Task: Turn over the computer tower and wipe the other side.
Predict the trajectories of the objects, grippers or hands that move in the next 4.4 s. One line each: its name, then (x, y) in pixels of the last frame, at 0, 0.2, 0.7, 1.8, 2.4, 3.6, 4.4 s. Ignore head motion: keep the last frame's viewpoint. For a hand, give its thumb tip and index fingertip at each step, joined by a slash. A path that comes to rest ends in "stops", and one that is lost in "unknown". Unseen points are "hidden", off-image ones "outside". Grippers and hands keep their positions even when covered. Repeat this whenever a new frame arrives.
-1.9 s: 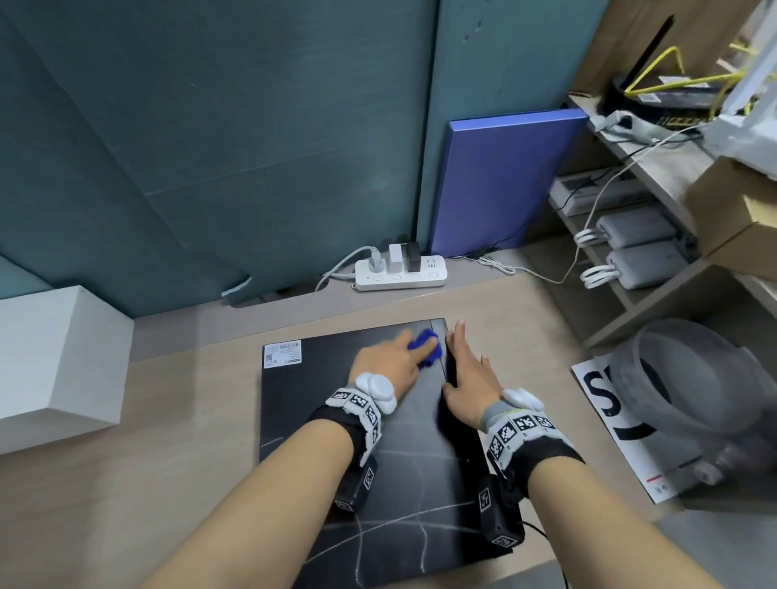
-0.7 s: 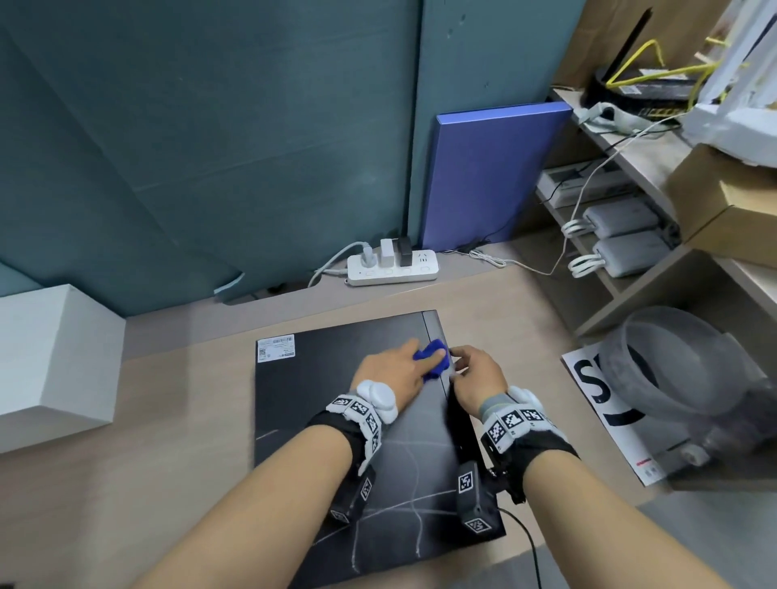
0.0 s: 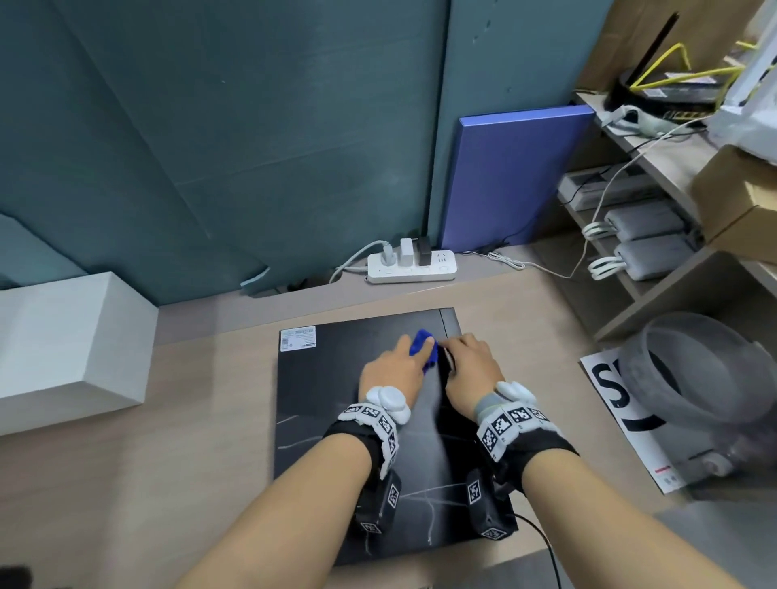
blue cloth: (424, 346) (408, 346) (290, 357) (369, 405) (414, 404) (461, 426) (455, 348)
left hand: (417, 368)/(428, 337) (399, 368)/(408, 337) (295, 380)/(293, 351) (357, 459)/(371, 412) (400, 437)/(414, 393) (444, 439)/(467, 421) (446, 364)/(462, 339)
right hand: (459, 373)/(438, 347) (447, 377)/(428, 345) (444, 384)/(425, 342) (434, 412)/(417, 363) (468, 407)/(459, 372) (491, 402)/(464, 371) (480, 381)/(472, 372)

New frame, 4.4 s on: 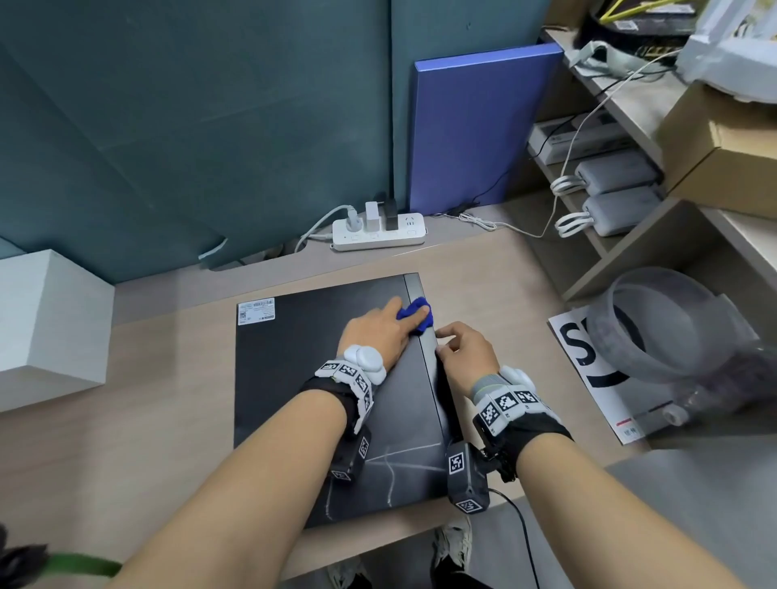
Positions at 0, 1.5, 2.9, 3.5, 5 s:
blue cloth: (416, 315) (250, 331) (233, 461) (273, 482) (415, 412)
left hand: (407, 331)/(424, 305) (255, 362)/(250, 323) (247, 503)/(229, 451) (246, 487)/(254, 484) (417, 430)/(403, 420)
right hand: (444, 346)/(435, 337) (374, 375)/(354, 332) (371, 410)/(337, 379) (372, 411)/(337, 379) (449, 381)/(423, 344)

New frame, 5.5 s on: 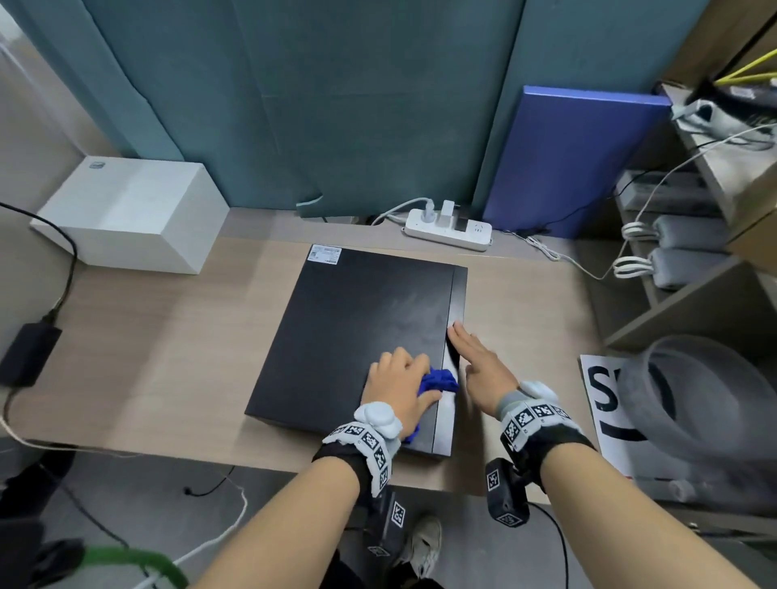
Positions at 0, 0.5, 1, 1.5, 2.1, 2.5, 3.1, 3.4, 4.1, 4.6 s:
blue cloth: (437, 384) (442, 422) (448, 409) (442, 350) (347, 280) (383, 269) (377, 257) (328, 249) (458, 311) (319, 287)
left hand: (441, 396)/(424, 381) (445, 451)/(424, 404) (450, 434)/(462, 413) (439, 390)/(450, 374) (343, 301)/(346, 278) (389, 289)/(385, 265) (369, 273)/(378, 253) (334, 259)/(332, 243) (444, 329)/(461, 314) (321, 308)/(321, 285)
right hand: (477, 369)/(450, 329) (478, 374)/(450, 330) (483, 358)/(450, 329) (468, 351)/(445, 317) (462, 340)/(460, 306) (460, 342)/(458, 311) (462, 345)/(468, 322) (458, 342)/(467, 322) (463, 357)/(469, 335) (459, 357)/(456, 340)

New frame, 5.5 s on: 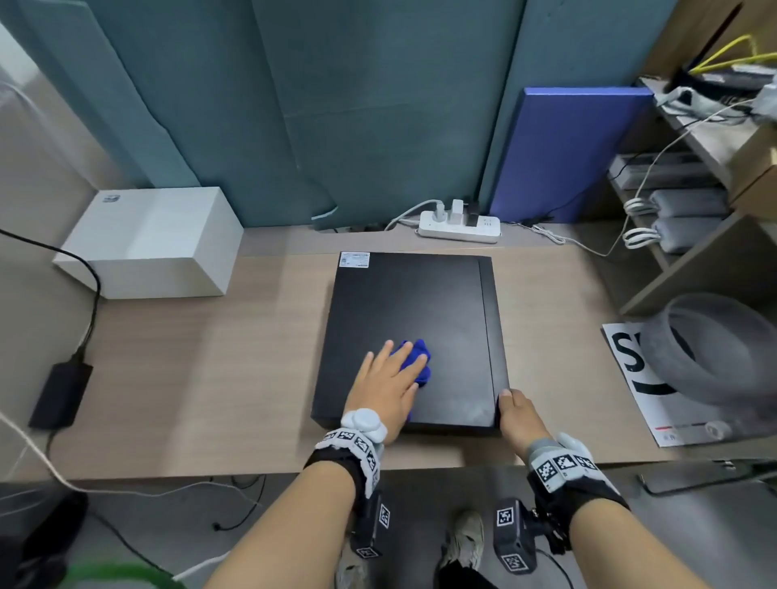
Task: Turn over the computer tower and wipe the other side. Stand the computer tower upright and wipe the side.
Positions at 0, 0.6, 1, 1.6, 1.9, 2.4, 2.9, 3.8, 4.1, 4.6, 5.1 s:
black computer tower: (414, 338) (414, 338) (414, 338) (414, 338) (414, 338) (404, 354) (406, 358) (408, 328) (406, 322) (386, 335) (396, 331)
blue cloth: (416, 362) (395, 361) (497, 386) (357, 344) (345, 355) (324, 354) (323, 369) (313, 263) (292, 268) (269, 245) (404, 255)
left hand: (411, 382)/(421, 355) (403, 391)/(404, 354) (487, 416)/(507, 388) (360, 368)/(367, 341) (348, 379)/(352, 352) (327, 385)/(332, 371) (322, 399)/(327, 380) (301, 269)/(304, 230) (284, 283)/(290, 257) (257, 235)/(250, 218) (404, 279)/(408, 273)
right hand: (507, 393)/(500, 399) (508, 410)/(495, 421) (518, 395)/(501, 418) (497, 410)/(483, 428) (494, 425)/(484, 440) (472, 414)/(493, 440) (474, 421)/(492, 439) (483, 341)/(531, 265) (480, 325)/(522, 245) (380, 322)/(423, 247) (407, 324)/(433, 246)

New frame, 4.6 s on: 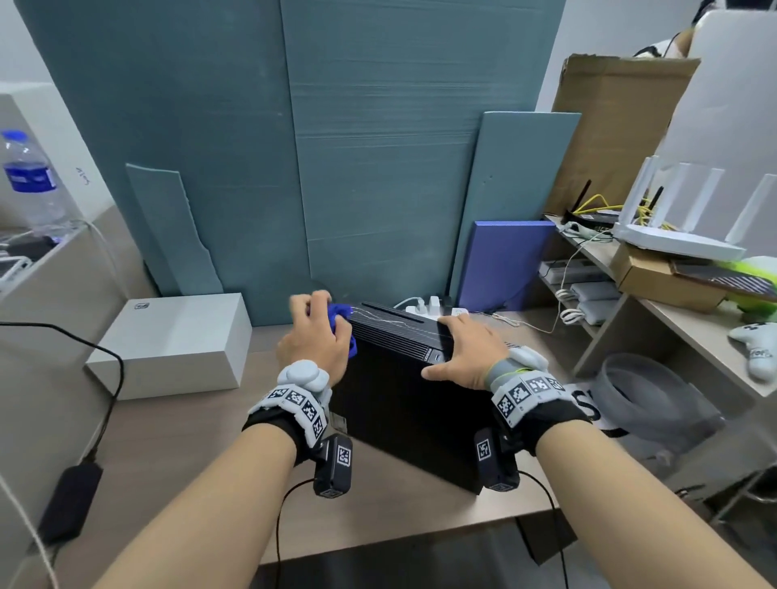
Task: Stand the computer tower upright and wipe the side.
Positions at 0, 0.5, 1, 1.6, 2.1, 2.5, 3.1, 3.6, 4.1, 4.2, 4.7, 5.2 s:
black computer tower: (413, 395) (419, 392) (423, 388) (422, 393) (422, 392) (424, 391) (422, 388) (425, 387) (425, 386) (424, 386) (422, 384) (418, 378)
blue cloth: (342, 324) (433, 327) (356, 308) (404, 322) (399, 317) (384, 314) (453, 334) (469, 335) (368, 304) (390, 307) (459, 316) (516, 330)
left hand: (335, 317)/(329, 307) (437, 342)/(435, 340) (352, 323)/(355, 323) (397, 337)/(403, 330) (393, 334)/(401, 323) (392, 330)/(390, 322) (448, 345)/(459, 334) (459, 340)/(473, 333) (373, 315)/(373, 311) (395, 319)/(395, 314) (470, 319)/(472, 306) (504, 340)/(526, 335)
right hand: (421, 374)/(439, 323) (440, 374)/(445, 322) (443, 373)/(446, 317) (448, 381)/(448, 324) (448, 380)/(449, 323) (447, 381)/(449, 323) (460, 377)/(481, 326) (470, 375)/(489, 324) (467, 373)/(487, 321) (468, 372)/(487, 320) (506, 378)/(519, 325) (509, 373)/(518, 327)

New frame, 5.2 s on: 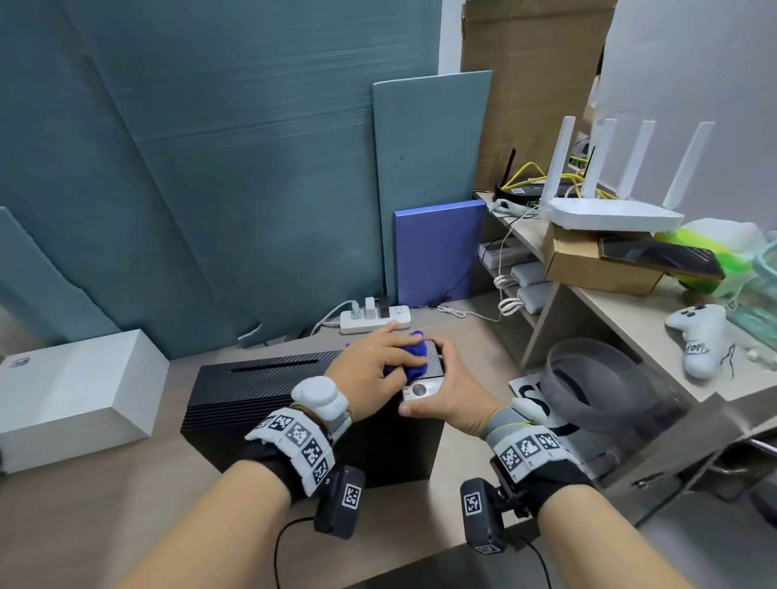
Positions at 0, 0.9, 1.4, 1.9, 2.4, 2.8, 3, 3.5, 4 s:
blue cloth: (412, 356) (406, 356) (412, 361) (401, 358) (356, 365) (269, 368) (216, 354) (293, 348) (309, 351)
left hand: (397, 372)/(425, 360) (387, 383)/(424, 375) (390, 389)/(425, 384) (386, 379)/(419, 372) (339, 389)/(375, 378) (250, 392)/(285, 383) (210, 377)/(239, 361) (286, 378)/(309, 361) (307, 375)/(321, 362)
right hand: (405, 412)/(421, 348) (403, 404)/(419, 341) (404, 407)/(418, 342) (405, 404)/(417, 332) (377, 404)/(374, 328) (362, 394)/(367, 331) (349, 380)/(366, 325) stops

